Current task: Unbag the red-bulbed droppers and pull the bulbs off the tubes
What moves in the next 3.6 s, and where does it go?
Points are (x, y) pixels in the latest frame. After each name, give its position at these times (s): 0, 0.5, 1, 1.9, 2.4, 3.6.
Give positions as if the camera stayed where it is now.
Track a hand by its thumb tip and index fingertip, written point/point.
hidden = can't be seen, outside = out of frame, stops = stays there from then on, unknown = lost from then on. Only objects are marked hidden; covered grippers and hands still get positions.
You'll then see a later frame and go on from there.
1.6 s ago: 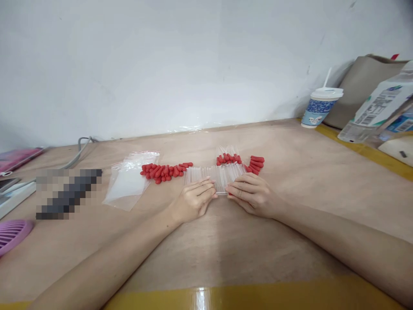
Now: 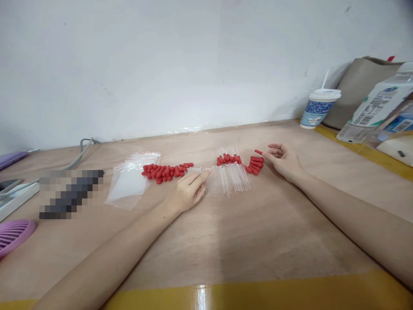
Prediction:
clear dropper tube: hidden hidden (234, 150) (228, 149) (222, 189) (200, 179)
red rubber bulb: hidden hidden (239, 159) (241, 156) (233, 188) (248, 170)
left hand: (205, 183)/(212, 173) (216, 202)/(217, 179) (212, 199)/(216, 181) (208, 188)/(207, 166) (219, 192)/(223, 185) (198, 184)/(201, 183)
right hand: (262, 153)/(268, 147) (263, 152)/(265, 145) (240, 152)/(246, 157) (242, 157)/(244, 158) (234, 189)/(231, 186) (252, 176)/(247, 173)

